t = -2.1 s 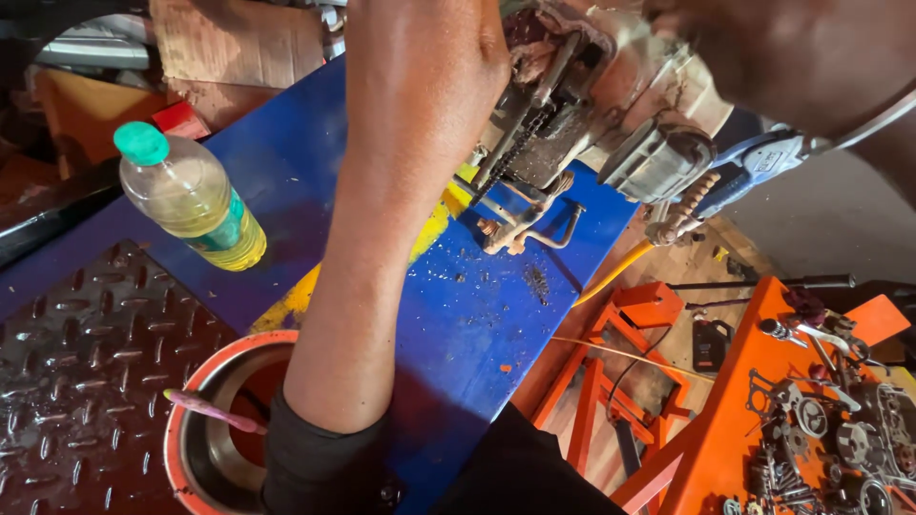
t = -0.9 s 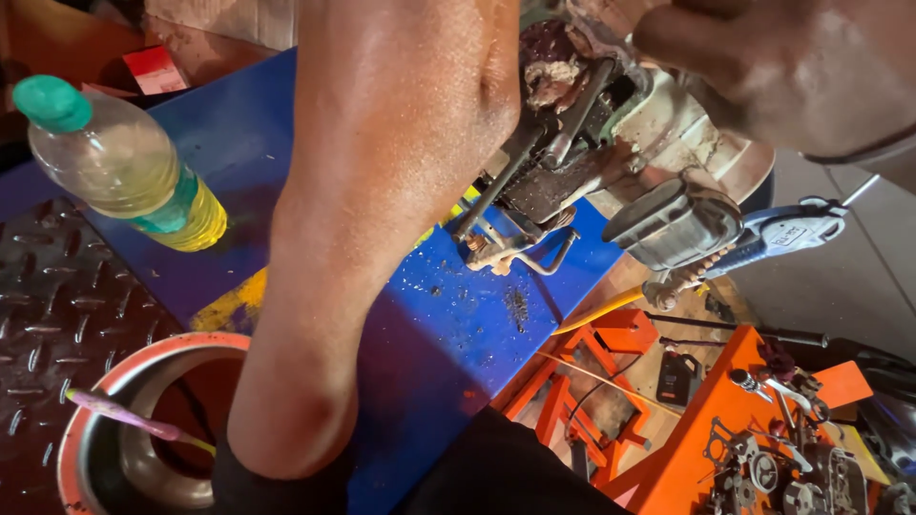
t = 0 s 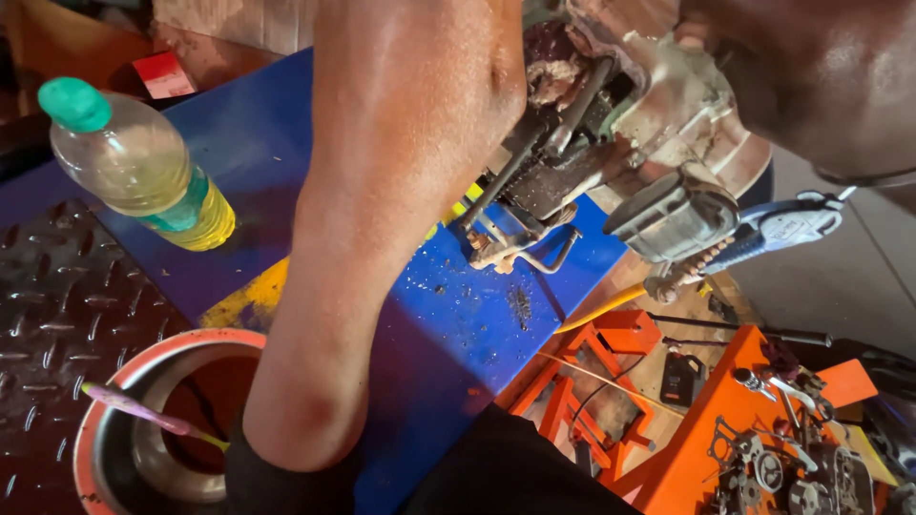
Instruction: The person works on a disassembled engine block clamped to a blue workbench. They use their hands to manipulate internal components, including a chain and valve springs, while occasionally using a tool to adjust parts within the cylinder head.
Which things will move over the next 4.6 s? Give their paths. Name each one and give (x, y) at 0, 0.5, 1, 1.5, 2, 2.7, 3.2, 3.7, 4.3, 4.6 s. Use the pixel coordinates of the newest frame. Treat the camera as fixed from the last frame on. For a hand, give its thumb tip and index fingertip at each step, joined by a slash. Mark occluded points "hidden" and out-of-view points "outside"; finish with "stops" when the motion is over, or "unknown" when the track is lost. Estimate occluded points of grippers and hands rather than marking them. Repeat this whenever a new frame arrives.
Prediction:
flat metal scraper blade: hidden (853, 141) (830, 338) (619, 44) hidden hidden hidden hidden hidden hidden
left hand: (486, 7)/(482, 22) outside (482, 29)/outside (517, 28)/outside outside (482, 0)/(487, 5) outside outside outside outside
right hand: (694, 43)/(675, 40) (890, 124)/(874, 137) (809, 347)/(791, 340) (732, 82)/(733, 52) (703, 35)/(622, 6) (648, 43)/(651, 5) (671, 49)/(657, 25) (667, 58)/(649, 31) (672, 63)/(673, 53) (670, 66)/(675, 55)

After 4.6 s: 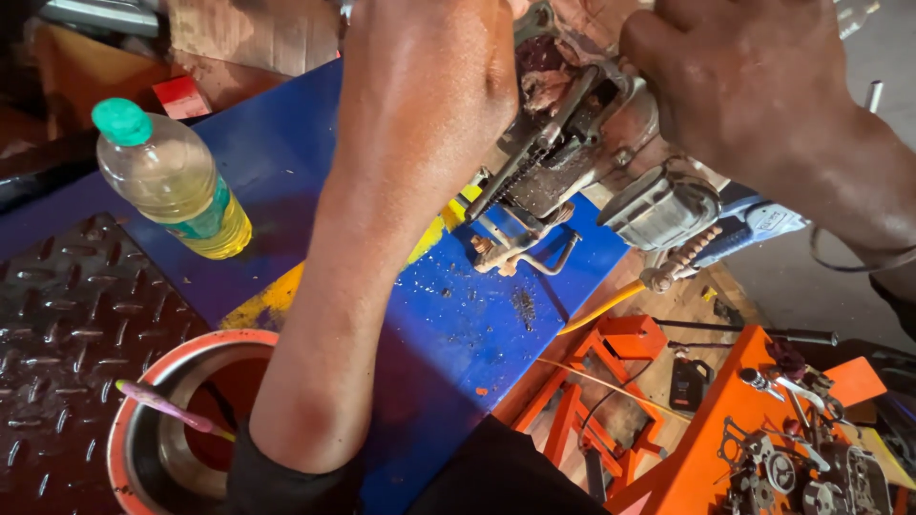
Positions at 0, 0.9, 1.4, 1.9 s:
left hand: (503, 12)/(512, 3) (490, 42)/(492, 38) (486, 19)/(497, 11) (486, 38)/(485, 35)
right hand: (654, 79)/(658, 69) (667, 87)/(669, 85) (656, 68)/(646, 60) (656, 55)/(625, 46)

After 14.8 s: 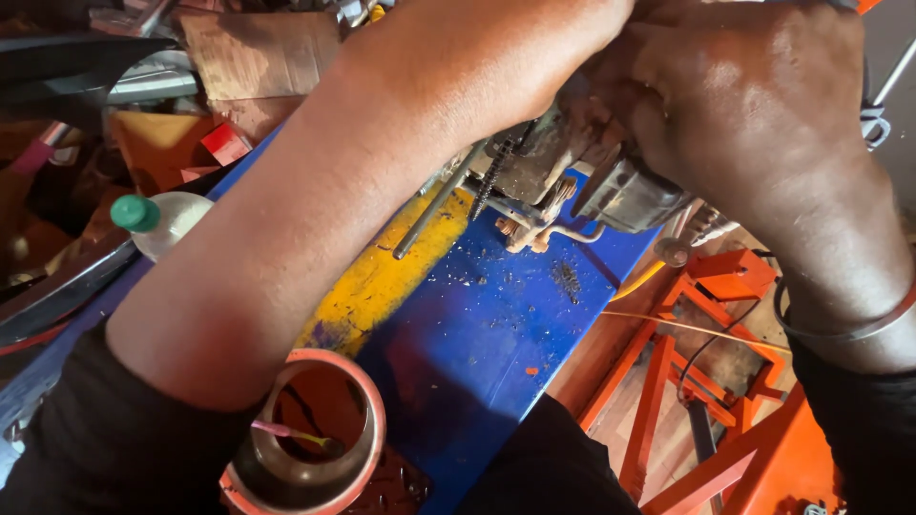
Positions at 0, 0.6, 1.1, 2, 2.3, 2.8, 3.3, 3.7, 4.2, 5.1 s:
flat metal scraper blade: hidden hidden (745, 121) (633, 126) (587, 112) (574, 84) (577, 89) (580, 89) (569, 85) (585, 91)
left hand: (585, 38)/(592, 18) (568, 73)/(582, 41) (542, 92)/(553, 82) (513, 307)/(505, 293) (535, 170)/(514, 104) (542, 132)/(530, 76) (540, 154)/(536, 73) (541, 138)/(535, 76) (541, 132)/(534, 75) (543, 122)/(528, 73)
right hand: (653, 90)/(631, 88) (599, 102)/(627, 87) (779, 146)/(792, 133) (666, 128)/(649, 99) (614, 110)/(603, 99) (606, 80)/(606, 79) (599, 86)/(598, 76) (612, 75)/(601, 75) (595, 80)/(591, 63) (600, 86)/(602, 75)

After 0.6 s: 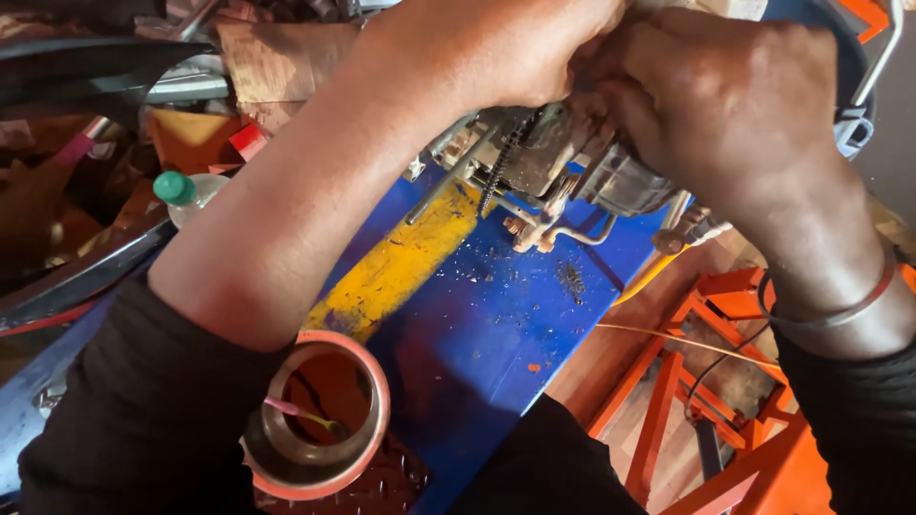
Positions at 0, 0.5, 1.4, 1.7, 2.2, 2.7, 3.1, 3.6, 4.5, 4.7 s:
flat metal scraper blade: hidden (742, 116) (631, 114) (588, 101) (577, 76) (580, 81) (583, 82) (572, 78) (587, 83) (595, 85)
left hand: (574, 69)/(587, 38) (548, 86)/(558, 77) (514, 285)/(507, 271) (540, 160)/(521, 96) (547, 125)/(536, 69) (546, 148)/(544, 70) (547, 132)/(542, 71) (546, 124)/(541, 69) (549, 115)/(535, 67) (559, 117)/(528, 73)
right hand: (601, 94)/(628, 79) (775, 139)/(787, 127) (662, 116)/(645, 87) (614, 99)/(603, 88) (608, 72)/(607, 71) (601, 78)/(600, 69) (614, 68)/(604, 69) (597, 73)/(593, 56) (602, 78)/(604, 68) (615, 84)/(607, 58)

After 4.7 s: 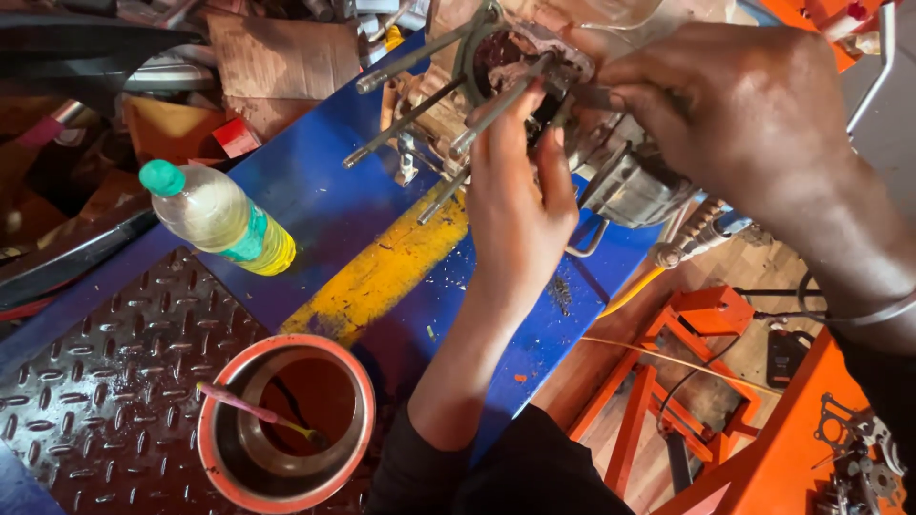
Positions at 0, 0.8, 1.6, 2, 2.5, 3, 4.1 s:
flat metal scraper blade: (597, 97) hidden hidden hidden hidden hidden (617, 92)
left hand: (560, 126)/(532, 81) (546, 148)/(572, 72) (550, 142)/(581, 75) (554, 153)/(581, 92) (574, 101)/(574, 121) (566, 143)/(583, 115) (565, 113)/(557, 87)
right hand: (616, 98)/(610, 72) (620, 102)/(634, 96) (621, 104)/(622, 94) (624, 100)/(616, 86) (633, 121)/(628, 100) (620, 112)/(625, 101) (648, 101)/(621, 69)

